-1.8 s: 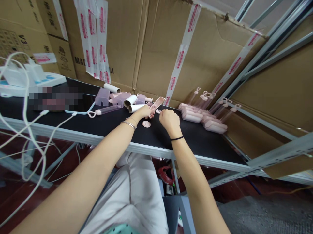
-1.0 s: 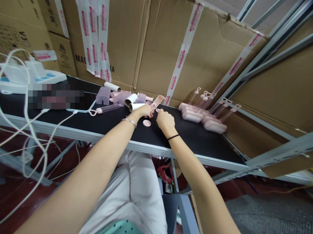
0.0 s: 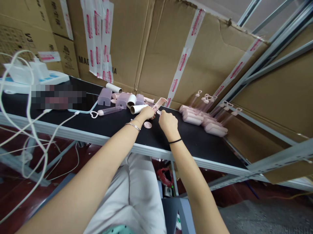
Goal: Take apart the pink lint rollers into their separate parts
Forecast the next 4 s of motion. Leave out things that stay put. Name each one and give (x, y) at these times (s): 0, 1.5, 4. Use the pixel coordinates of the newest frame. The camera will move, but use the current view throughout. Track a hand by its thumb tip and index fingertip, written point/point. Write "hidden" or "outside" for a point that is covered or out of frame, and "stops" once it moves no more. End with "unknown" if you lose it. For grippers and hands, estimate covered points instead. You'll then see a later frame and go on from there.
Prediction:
pink end cap with pin: (159, 112) (158, 113) (177, 117)
left hand: (157, 109)/(154, 115) (158, 113)/(156, 117) (164, 112)/(162, 110)
right hand: (162, 116)/(162, 116) (161, 115)/(161, 117) (192, 112)/(192, 110)

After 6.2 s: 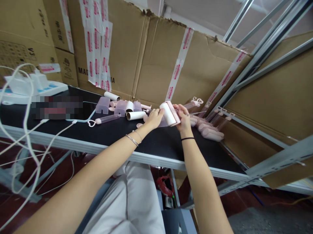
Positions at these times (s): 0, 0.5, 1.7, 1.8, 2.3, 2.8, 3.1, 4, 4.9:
pink lint roller frame with handle: (174, 112) (166, 106) (170, 108) (170, 109) (169, 111) (167, 109) (164, 111) (163, 111) (161, 121)
white adhesive roll: (168, 114) (166, 112) (172, 111) (172, 112) (171, 113) (169, 113) (166, 115) (163, 114) (176, 112)
pink end cap with pin: hidden hidden hidden hidden hidden hidden (164, 110) hidden (183, 107)
left hand: (162, 110)/(161, 112) (163, 109)/(158, 106) (165, 123)/(164, 114) (165, 123)/(165, 114) (169, 123)/(164, 114) (163, 108)/(159, 114) (167, 111)/(166, 106) (160, 107)/(162, 109) (159, 110)/(161, 111)
right hand: (179, 110)/(178, 106) (180, 108)/(182, 106) (171, 106)/(171, 111) (171, 106)/(170, 111) (170, 109)/(169, 112) (166, 111)/(171, 105) (161, 116)/(165, 109) (159, 118)/(161, 113) (172, 111)/(175, 108)

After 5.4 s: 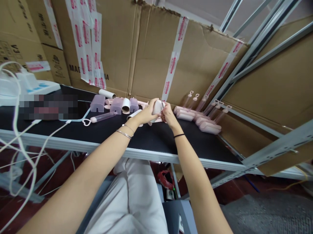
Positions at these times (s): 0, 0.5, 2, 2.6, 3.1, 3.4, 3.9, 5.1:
white adhesive roll: (156, 109) (150, 108) (150, 110) (147, 106) (145, 102) (144, 100) (140, 98) (139, 112)
pink end cap with pin: (171, 107) (163, 111) (162, 112) (160, 111) (151, 111) (150, 109) (147, 115) hidden
left hand: (160, 115)/(159, 99) (151, 113)/(154, 104) (151, 115)/(153, 105) (151, 102)/(146, 96) unknown

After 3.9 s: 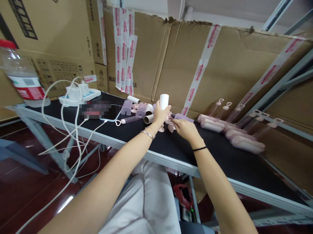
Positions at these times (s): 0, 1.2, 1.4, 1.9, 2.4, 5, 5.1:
pink lint roller frame with handle: (172, 126) (182, 123) (179, 123) (173, 116) (171, 112) hidden hidden
white adhesive roll: (164, 103) (163, 116) (156, 121) stops
left hand: (170, 106)/(164, 101) (181, 118)/(180, 114) (182, 125)/(177, 126) (178, 116)/(178, 122) (174, 114)/(173, 119) unknown
right hand: (175, 124)/(171, 121) (191, 121)/(188, 121) (187, 119)/(184, 118) (186, 118)/(184, 119) (184, 122)/(183, 122) (179, 121)/(180, 124) (179, 121)/(180, 124)

